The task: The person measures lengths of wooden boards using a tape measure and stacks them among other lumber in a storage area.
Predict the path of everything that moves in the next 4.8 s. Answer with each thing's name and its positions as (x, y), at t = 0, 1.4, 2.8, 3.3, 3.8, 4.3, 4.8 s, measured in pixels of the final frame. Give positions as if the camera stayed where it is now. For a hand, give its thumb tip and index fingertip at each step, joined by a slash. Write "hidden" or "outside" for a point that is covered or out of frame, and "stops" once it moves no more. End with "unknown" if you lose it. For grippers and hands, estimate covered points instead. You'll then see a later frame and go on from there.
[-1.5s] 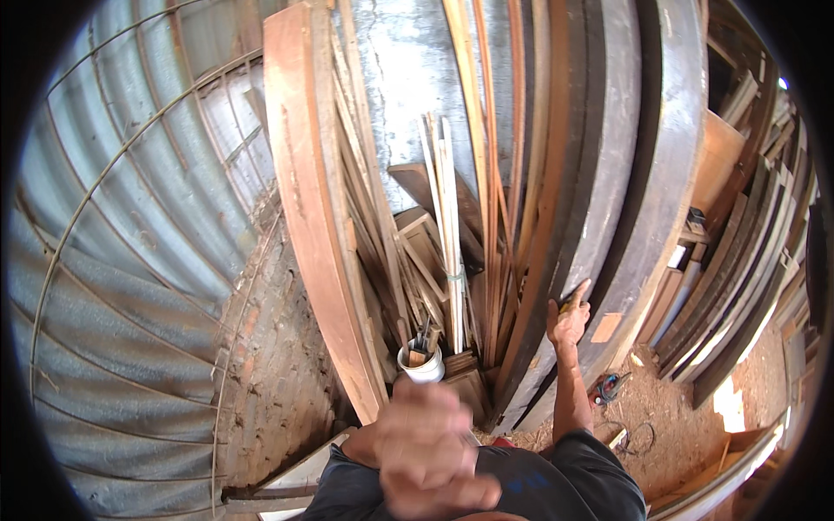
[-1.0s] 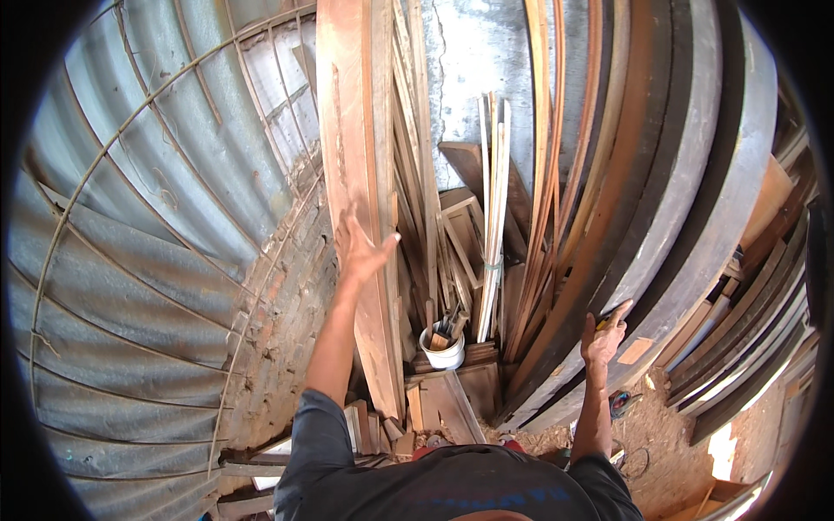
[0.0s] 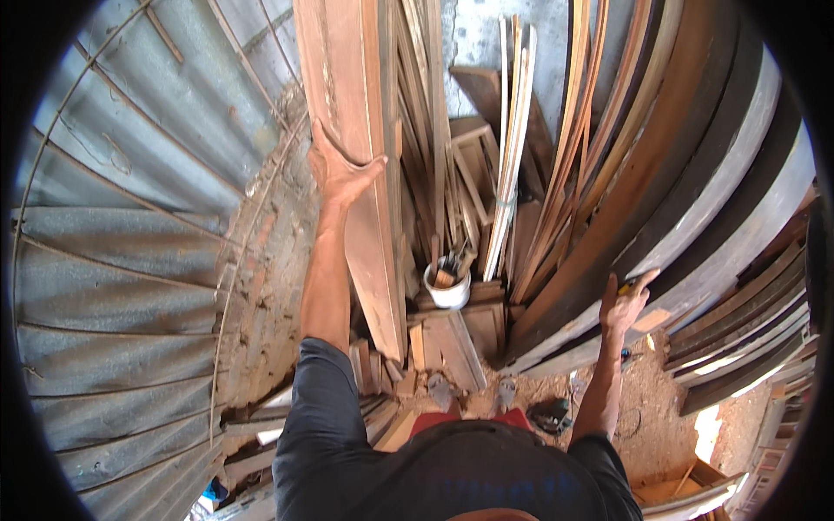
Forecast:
wide reddish-brown plank: (352, 150) outside outside (687, 507) (716, 479) (748, 471) (755, 313)
yellow and black tape measure: (628, 288) (488, 396) hidden hidden hidden (741, 407) (719, 283)
left hand: (379, 160)/(312, 123) (445, 403)/(327, 359) (425, 397)/(441, 362) (552, 433)/(563, 349) (611, 427)/(615, 345) (555, 369)/(544, 365) (605, 324)/(586, 300)
right hand: (615, 276)/(659, 271) (454, 406)/(462, 378) (552, 473)/(574, 439) unknown

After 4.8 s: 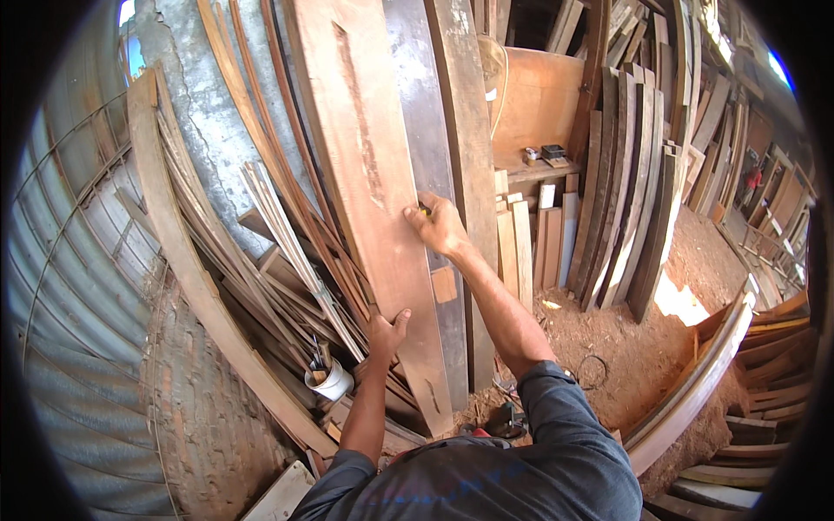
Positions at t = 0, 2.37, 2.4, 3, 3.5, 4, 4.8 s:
wide reddish-brown plank: (378, 195) (350, 172) (350, 172) (354, 165) (356, 157) (382, 153) (353, 104)
long tan and orange plank: (186, 267) (186, 267) (186, 267) (170, 267) (171, 255) (180, 249) (333, 283)
yellow and black tape measure: (425, 210) (403, 257) (421, 256) (414, 256) (406, 256) (414, 253) (371, 335)
left hand: (407, 314)/(384, 309) (321, 387)/(303, 391) (315, 377)/(297, 383) (216, 285)/(193, 296) (214, 298)/(214, 300) (256, 332)/(243, 321) (315, 390)/(319, 378)
right hand: (411, 210)/(412, 200) (397, 261)/(429, 214) (404, 260)/(436, 215) (393, 258)/(423, 213) (386, 257)/(416, 210) (394, 258)/(425, 213) (354, 334)/(361, 317)

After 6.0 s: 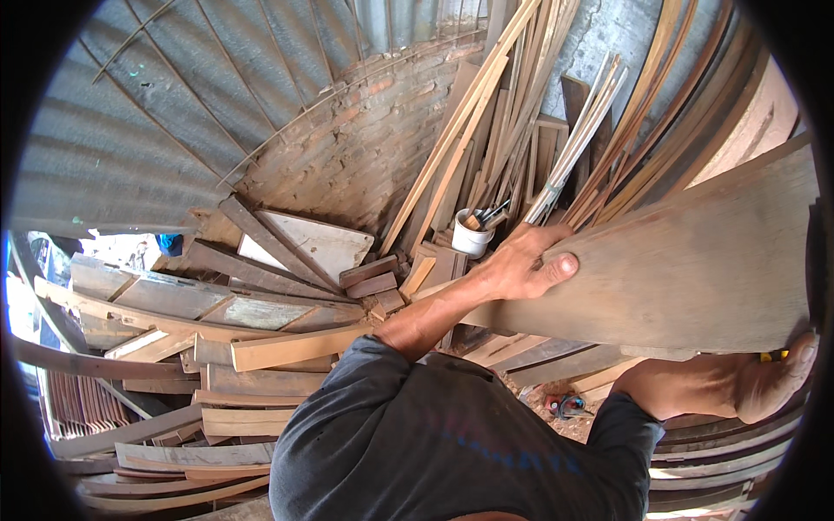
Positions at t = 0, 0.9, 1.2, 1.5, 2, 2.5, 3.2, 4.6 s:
long tan and orange plank: (665, 274) (658, 255) (655, 248) (646, 229) (618, 146) (526, 116) (413, 115) hidden
yellow and black tape measure: (774, 356) (708, 319) (682, 287) (650, 254) (593, 206) (567, 187) (480, 170) (453, 146)
left hand: (578, 269)/(566, 255) (532, 228)/(537, 244) (529, 225)/(542, 246) (522, 219)/(539, 232) (501, 274)/(502, 231) (430, 207)/(428, 191) (350, 192)/(364, 171) (382, 174)/(377, 164)

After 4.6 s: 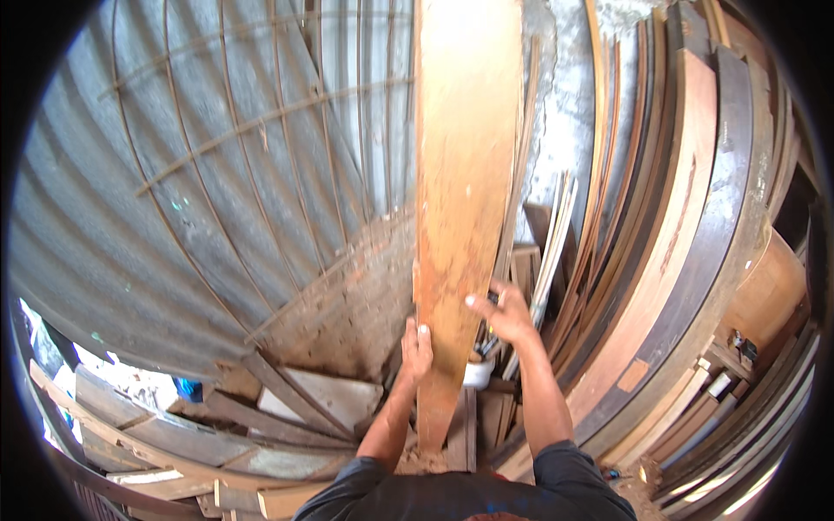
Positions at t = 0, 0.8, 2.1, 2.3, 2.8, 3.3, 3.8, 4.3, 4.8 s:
long tan and orange plank: (460, 208) (323, 229) (431, 311) (425, 323) (398, 288) (384, 295) (343, 328) (247, 392) (238, 469)
yellow and black tape measure: (493, 300) (430, 358) (477, 378) (474, 382) (437, 367) (421, 370) (405, 393) (380, 407) (372, 454)
left hand: (422, 328)/(412, 319) (350, 360)/(368, 338) (390, 362)/(402, 357) (388, 372)/(396, 368) (367, 362)/(379, 358) (356, 366)/(371, 362) (337, 398)/(337, 382) (339, 451)/(263, 459) (363, 512)/(333, 501)
right hand: (468, 299)/(471, 284) (407, 373)/(426, 354) (450, 383)/(453, 360) (445, 387)/(442, 362) (411, 369)/(409, 345) (398, 373)/(396, 355) (380, 403)/(371, 380) (353, 418)/(333, 401) (367, 474)/(357, 473)

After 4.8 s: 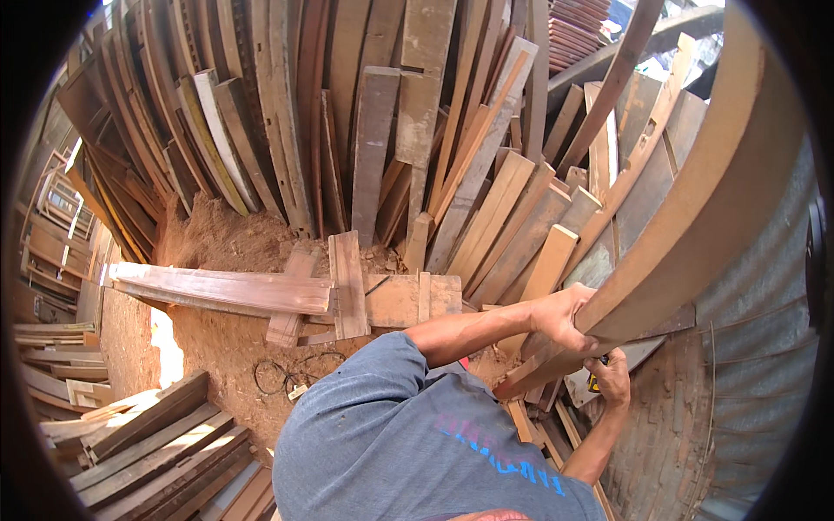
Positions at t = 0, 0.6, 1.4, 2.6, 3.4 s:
long tan and orange plank: (665, 254) (623, 217) (642, 193) (389, 62) (482, 59)
yellow and black tape measure: (597, 378) (577, 368) (584, 357) hidden (468, 107)
left hand: (590, 347)/(611, 327) (546, 323)/(554, 274) (564, 84)/(589, 93) outside (402, 75)/(392, 51)
right hand: (585, 361)/(587, 350) (553, 361)/(567, 352) (556, 349)/(579, 336) (407, 172)/(414, 152) (464, 84)/(483, 86)

